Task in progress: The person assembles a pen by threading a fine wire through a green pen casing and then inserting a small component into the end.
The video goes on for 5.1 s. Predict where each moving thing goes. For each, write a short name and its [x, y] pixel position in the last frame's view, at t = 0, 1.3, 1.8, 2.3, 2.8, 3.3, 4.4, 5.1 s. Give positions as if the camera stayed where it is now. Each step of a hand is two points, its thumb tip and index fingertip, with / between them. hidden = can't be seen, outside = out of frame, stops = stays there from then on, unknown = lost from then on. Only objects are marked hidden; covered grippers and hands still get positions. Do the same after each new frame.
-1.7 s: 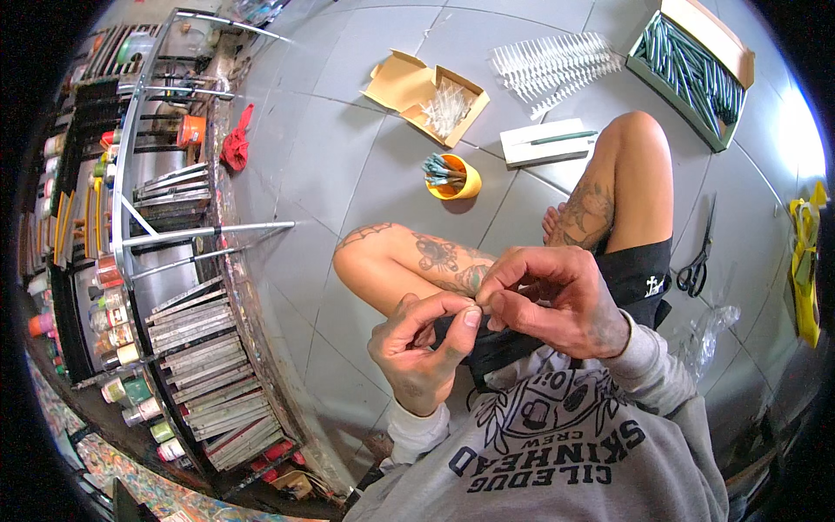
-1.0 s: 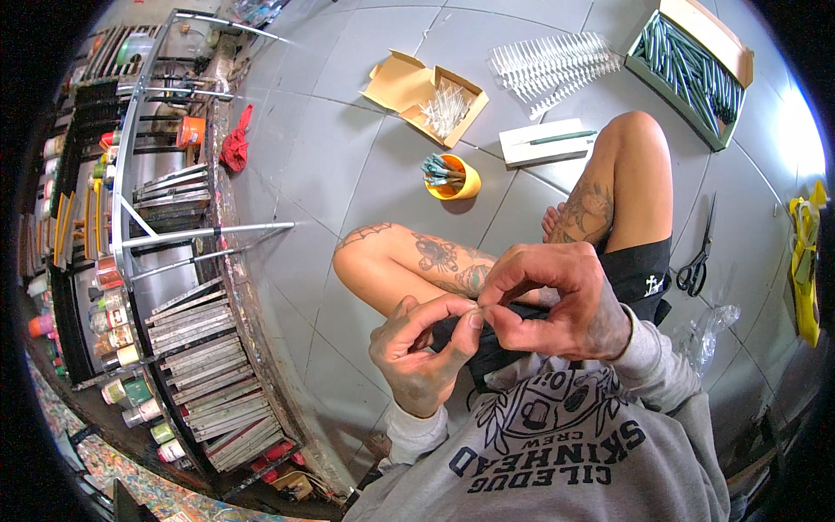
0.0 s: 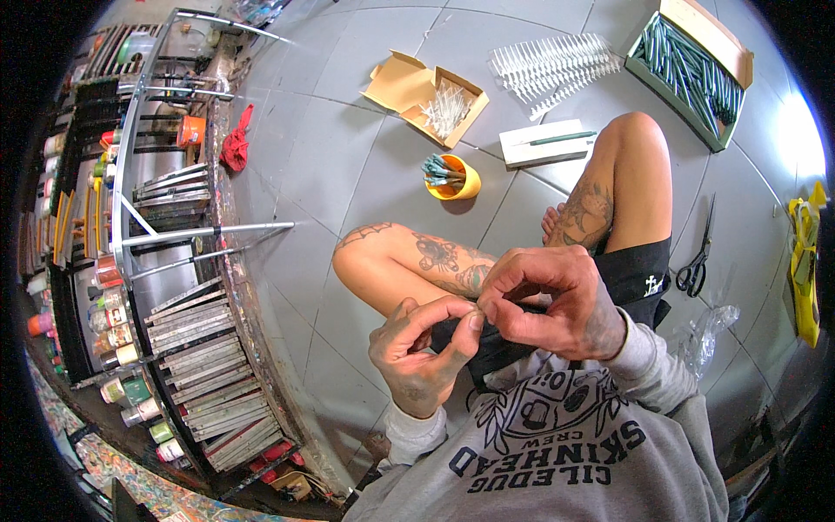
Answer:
thin clear plastic strip: [478, 308] [494, 310] [497, 315] [498, 311] [502, 314] [484, 318] [480, 301] [488, 297]
left hand: [477, 319]/[461, 306] [489, 322]/[476, 306] [490, 322]/[479, 307] [495, 323]/[480, 309] [493, 330]/[486, 310] [474, 329]/[463, 310] [475, 311]/[468, 297] [471, 307]/[473, 300]
right hand: [500, 307]/[498, 308] [506, 316]/[505, 307] [515, 325]/[507, 304] [518, 328]/[518, 312] [512, 318]/[519, 310] [498, 319]/[491, 318] [496, 300]/[481, 299] [502, 285]/[490, 292]

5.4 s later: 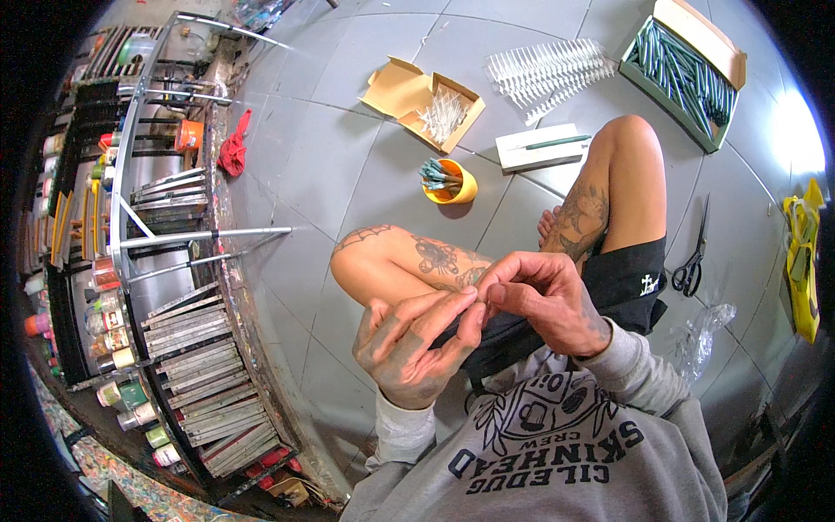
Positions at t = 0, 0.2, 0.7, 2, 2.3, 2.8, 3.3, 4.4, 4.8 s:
thin clear plastic strip: [480, 298] [479, 298] [477, 301] [474, 301] [474, 301] [476, 295] [475, 301] [496, 312] [509, 290]
left hand: [475, 308]/[470, 292] [475, 308]/[470, 292] [472, 309]/[466, 294] [470, 308]/[462, 298] [469, 307]/[461, 297] [474, 304]/[464, 293] [471, 307]/[460, 297] [497, 321]/[483, 310] [507, 299]/[492, 290]
right hand: [495, 284]/[482, 297] [493, 290]/[482, 297] [494, 291]/[478, 299] [493, 292]/[473, 300] [491, 292]/[478, 301] [490, 297]/[484, 282] [489, 310]/[496, 297] [520, 318]/[519, 305] [534, 309]/[531, 299]

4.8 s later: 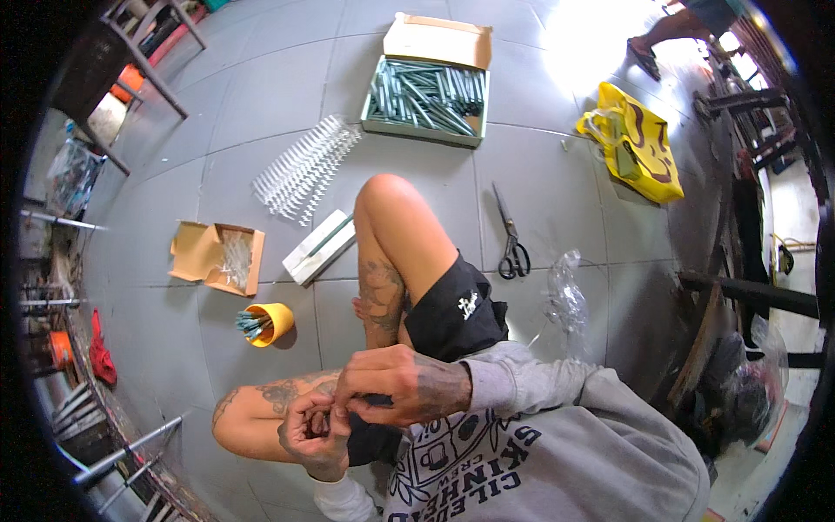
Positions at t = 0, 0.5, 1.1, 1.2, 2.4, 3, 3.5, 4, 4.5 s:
thin clear plastic strip: [334, 401] [323, 377] [360, 394] [357, 392] [389, 336] [382, 346] [337, 372] [335, 385] [336, 388]
left hand: [341, 406]/[327, 404] [312, 391]/[311, 378] [361, 400]/[348, 389] [358, 402]/[347, 392] [397, 334]/[404, 327] [375, 349]/[386, 350] [334, 382]/[335, 370] [334, 390]/[328, 387] [339, 395]/[330, 391]
right hand: [360, 404]/[350, 400] [346, 393]/[343, 379] [385, 383]/[383, 376] [399, 363]/[396, 358] [451, 322]/[455, 322] [504, 290]/[503, 278] [365, 376]/[356, 364] [353, 393]/[344, 381] [357, 397]/[339, 388]

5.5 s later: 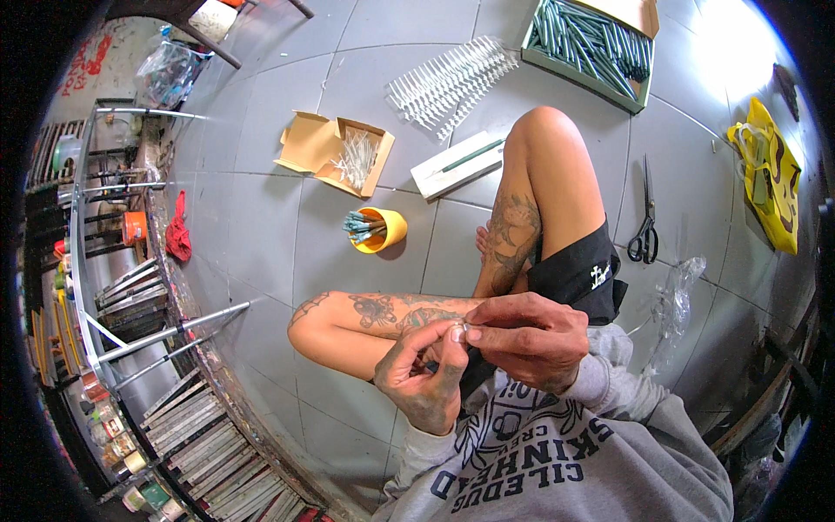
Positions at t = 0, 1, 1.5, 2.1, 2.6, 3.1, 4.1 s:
thin clear plastic strip: [462, 329] [462, 331] [465, 332] [464, 323] [476, 317] [497, 322] [498, 327]
left hand: [452, 333]/[447, 325] [456, 336]/[448, 327] [459, 336]/[453, 327] [455, 332]/[455, 325] [472, 327]/[464, 319] [490, 327]/[482, 322] [490, 336]/[483, 329]
right hand: [480, 343]/[469, 331] [480, 343]/[473, 334] [480, 343]/[476, 329] [497, 333]/[488, 320] [625, 270]/[622, 247] [515, 324]/[508, 313] [512, 328]/[508, 324]

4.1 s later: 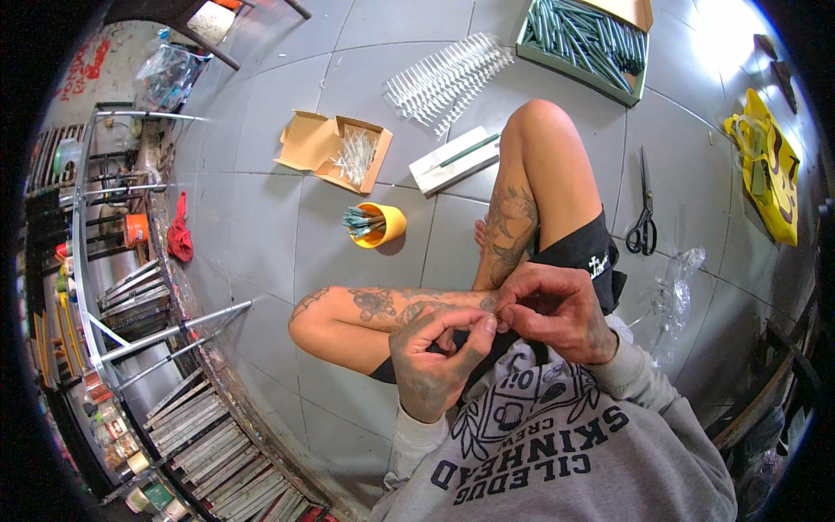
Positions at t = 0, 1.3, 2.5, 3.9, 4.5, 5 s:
thin clear plastic strip: [496, 316] [498, 302] [485, 306] [473, 309] stops
left hand: [487, 324]/[481, 318] [494, 314]/[485, 301] [478, 311]/[472, 299] [469, 319]/[461, 307] [466, 314]/[458, 305] [469, 321]/[459, 306]
right hand: [509, 315]/[506, 313] [507, 305]/[505, 298] [494, 314]/[499, 305] [486, 316]/[492, 305] [483, 317]/[488, 307] [486, 308]/[488, 303]

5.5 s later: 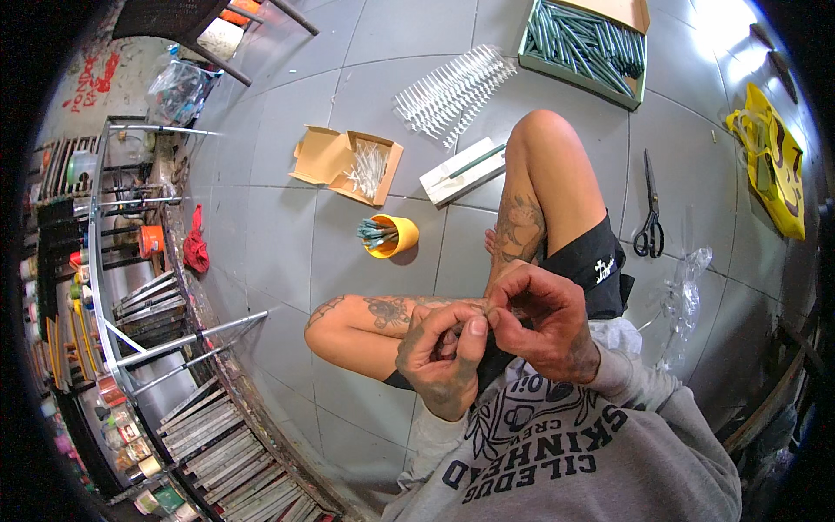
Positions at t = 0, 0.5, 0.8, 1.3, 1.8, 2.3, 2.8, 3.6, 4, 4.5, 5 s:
thin clear plastic strip: [485, 313] [485, 310] [475, 298] [474, 296] [475, 301] [475, 302] [475, 286] [474, 277] [479, 279] [472, 279] [472, 278]
left hand: [479, 320]/[472, 312] [478, 318]/[477, 310] [474, 314]/[472, 307] [476, 314]/[471, 305] [464, 316]/[466, 308] [461, 315]/[465, 305] [451, 312]/[461, 303] [441, 307]/[452, 296] [435, 306]/[442, 297] [415, 304]/[429, 289] [408, 304]/[422, 289]
right hand: [491, 318]/[498, 310] [495, 316]/[501, 309] [492, 318]/[497, 306] [494, 312]/[498, 305] [495, 308]/[495, 302] [497, 303]/[497, 300] [502, 292]/[502, 293] [509, 284]/[504, 283] stops

